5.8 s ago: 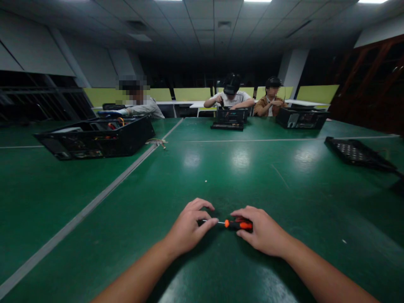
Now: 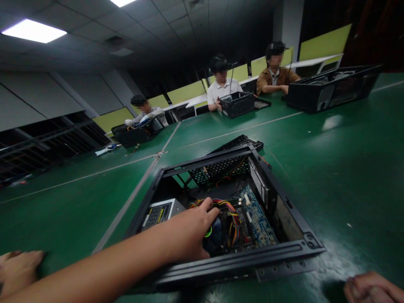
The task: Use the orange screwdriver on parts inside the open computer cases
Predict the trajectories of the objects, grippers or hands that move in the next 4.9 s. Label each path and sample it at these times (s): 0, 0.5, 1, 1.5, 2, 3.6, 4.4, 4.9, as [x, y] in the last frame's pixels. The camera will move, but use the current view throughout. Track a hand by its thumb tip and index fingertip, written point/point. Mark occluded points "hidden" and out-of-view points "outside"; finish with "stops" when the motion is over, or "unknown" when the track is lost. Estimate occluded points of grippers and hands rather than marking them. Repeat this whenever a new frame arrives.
orange and black screwdriver: hidden hidden [194, 191] [201, 191] [206, 213] [155, 231] [160, 246] [172, 205]
open black computer case with fan and power supply: [218, 219] [205, 226] [206, 235] [210, 232] [206, 234] [199, 235] [201, 234] [199, 231]
left hand: [209, 264]/[223, 216] [121, 230]/[137, 213] [128, 248]/[152, 247] [128, 259]/[147, 247] [125, 257]/[146, 247] [118, 254]/[144, 247] [114, 255]/[143, 249] [114, 255]/[143, 249]

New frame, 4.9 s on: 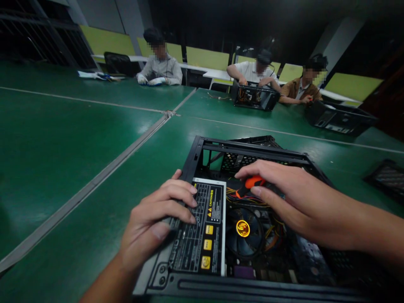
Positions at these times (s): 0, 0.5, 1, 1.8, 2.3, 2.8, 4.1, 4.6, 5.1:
orange and black screwdriver: [246, 187] [241, 191] hidden hidden [272, 244] hidden [251, 215] [252, 219] [252, 219]
open black computer case with fan and power supply: [249, 223] [247, 224] [308, 261] [243, 267] [155, 287] [18, 182] [43, 159] stops
left hand: [173, 229]/[193, 228] [172, 231]/[193, 230] [245, 226]/[233, 225] [227, 207]/[219, 208] [205, 200]/[196, 205] [146, 158]/[129, 152] [236, 217]/[238, 219] stops
right hand: [255, 189]/[236, 181] [241, 196]/[231, 183] unknown

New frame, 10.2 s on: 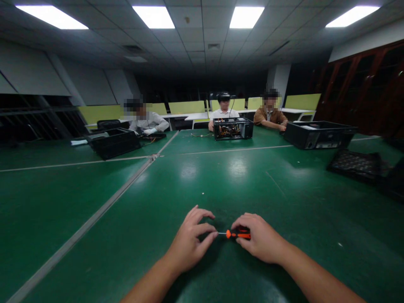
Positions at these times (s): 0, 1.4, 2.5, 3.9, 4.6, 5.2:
left hand: [214, 234]/[218, 236] [214, 234]/[217, 235] [215, 242]/[218, 244] [218, 237]/[220, 239] stops

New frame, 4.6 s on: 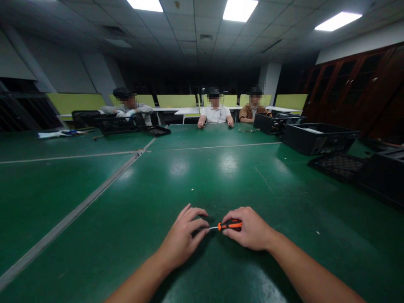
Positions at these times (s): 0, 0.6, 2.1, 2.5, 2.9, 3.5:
orange and black screwdriver: [223, 226] [221, 229] [217, 229] stops

